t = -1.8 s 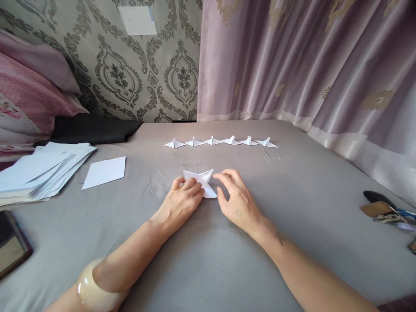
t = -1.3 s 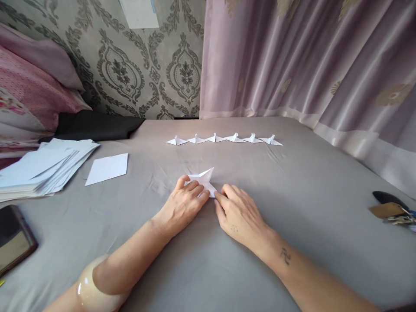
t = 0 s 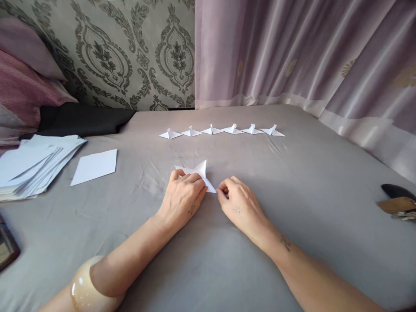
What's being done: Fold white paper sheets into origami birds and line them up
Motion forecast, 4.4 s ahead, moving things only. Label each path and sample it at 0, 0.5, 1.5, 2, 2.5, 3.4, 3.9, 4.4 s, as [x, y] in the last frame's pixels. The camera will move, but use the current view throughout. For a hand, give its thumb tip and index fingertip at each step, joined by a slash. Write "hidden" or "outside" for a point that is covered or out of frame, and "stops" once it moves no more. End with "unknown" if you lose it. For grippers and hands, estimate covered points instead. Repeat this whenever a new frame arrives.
left hand: [203, 184]/[201, 193] [204, 185]/[201, 194] [203, 187]/[202, 196] [205, 185]/[202, 194] [205, 186]/[202, 193] [204, 185]/[202, 193] [196, 182]/[196, 188] [196, 181]/[191, 187]
right hand: [222, 190]/[220, 194] [227, 196]/[215, 195] [218, 194]/[218, 201] [218, 192]/[218, 199] [227, 192]/[222, 192] [220, 202]/[207, 202] [221, 206]/[204, 202] [219, 206]/[203, 198]

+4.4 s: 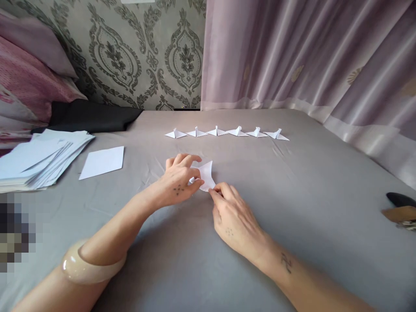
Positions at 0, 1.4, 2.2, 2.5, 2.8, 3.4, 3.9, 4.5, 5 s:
partly folded white origami paper: [203, 176] [200, 181] [195, 176] [193, 176] [193, 175] [193, 174] [190, 175] stops
left hand: [201, 180]/[196, 186] [187, 190]/[190, 193] [176, 195]/[178, 201] [176, 193]/[178, 197] [179, 190]/[183, 192] [178, 188]/[182, 194] [177, 190]/[179, 196] [179, 189]/[178, 195] [176, 189]/[176, 190]
right hand: [223, 206]/[208, 197] [217, 197]/[215, 192] [200, 191]/[199, 198] [192, 189]/[196, 195] [192, 187]/[192, 194] [193, 185]/[197, 195] [192, 183]/[196, 190] stops

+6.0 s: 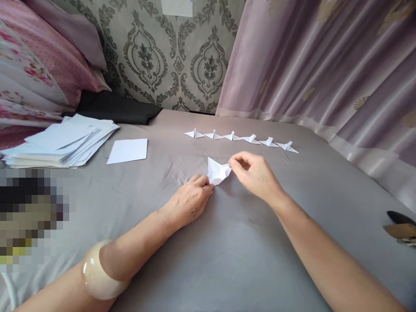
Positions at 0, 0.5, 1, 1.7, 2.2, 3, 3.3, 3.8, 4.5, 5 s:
partly folded white origami paper: [218, 172] [218, 172] [215, 172] [213, 172] [213, 172] [213, 172] [212, 172] [211, 171] [208, 170] [207, 170]
left hand: [211, 191]/[215, 193] [211, 194]/[217, 185] [211, 194]/[217, 188] [218, 203]/[218, 188] [216, 206]/[216, 197] [207, 182]/[205, 182] [206, 181]/[205, 180] [205, 182]/[204, 180] stops
right hand: [231, 164]/[227, 169] [229, 186]/[221, 181] [225, 190]/[218, 185] [228, 193]/[216, 186] [225, 198]/[217, 191] [232, 191]/[219, 184] [228, 196]/[215, 188] [228, 195]/[214, 186] [224, 196]/[212, 187] [222, 197]/[210, 187]

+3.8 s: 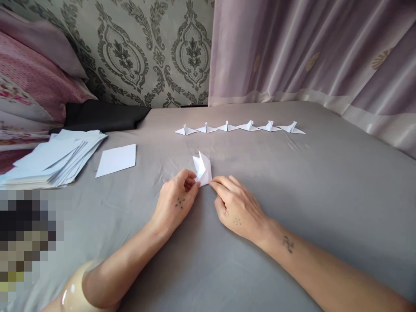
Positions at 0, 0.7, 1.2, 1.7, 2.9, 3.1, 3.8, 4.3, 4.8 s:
partly folded white origami paper: [203, 170] [199, 169] [198, 170] [197, 171] [199, 172] [204, 167] [202, 178] [207, 179] [210, 193]
left hand: [197, 183]/[197, 181] [195, 185]/[196, 181] [194, 185]/[196, 180] [193, 187]/[194, 181] [195, 175]/[193, 175] [197, 175]/[199, 175] [214, 192]/[208, 185] [201, 184]/[209, 177] [201, 187]/[208, 176]
right hand: [224, 195]/[208, 186] [219, 197]/[206, 188] [218, 198]/[204, 188] [215, 199]/[200, 188] [224, 188]/[211, 181] [222, 181]/[217, 172] [221, 195]/[222, 191] [237, 187]/[231, 192] [228, 198]/[218, 191]

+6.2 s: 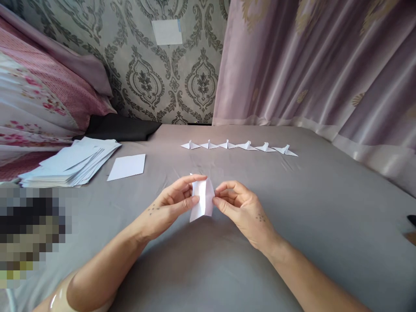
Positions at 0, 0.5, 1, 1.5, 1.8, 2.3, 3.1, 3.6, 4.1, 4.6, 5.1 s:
left hand: [198, 196]/[204, 179] [200, 198]/[208, 181] [201, 199]/[203, 185] [204, 197]/[208, 187] [206, 199]/[208, 194] [205, 199]/[208, 198] [205, 201]/[206, 202] [205, 200]/[206, 201] stops
right hand: [216, 199]/[217, 194] [214, 202]/[212, 191] [217, 194]/[215, 189] [218, 196]/[214, 194] [216, 198]/[212, 200] [216, 198]/[211, 200] [215, 200]/[211, 202] [217, 200]/[213, 203] [218, 204]/[213, 207] [216, 204]/[210, 208] [216, 203]/[208, 206]

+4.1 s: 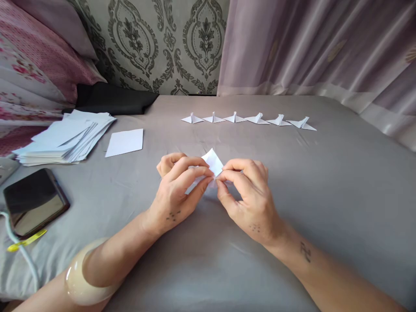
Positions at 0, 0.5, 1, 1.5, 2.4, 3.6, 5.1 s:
partly folded white origami paper: [210, 171] [209, 170] [210, 171] [209, 170] [213, 164] [214, 167] [210, 185]
left hand: [207, 177]/[212, 178] [204, 176]/[209, 181] [207, 178]/[209, 180] [207, 177]/[210, 180] [201, 169]/[199, 169] [209, 181]/[213, 176] [207, 170]/[210, 175]
right hand: [225, 182]/[220, 185] [224, 182]/[217, 186] [223, 181]/[215, 184] [213, 188]/[216, 181] [231, 177]/[227, 176] [229, 177]/[221, 180] [222, 179]/[221, 173]

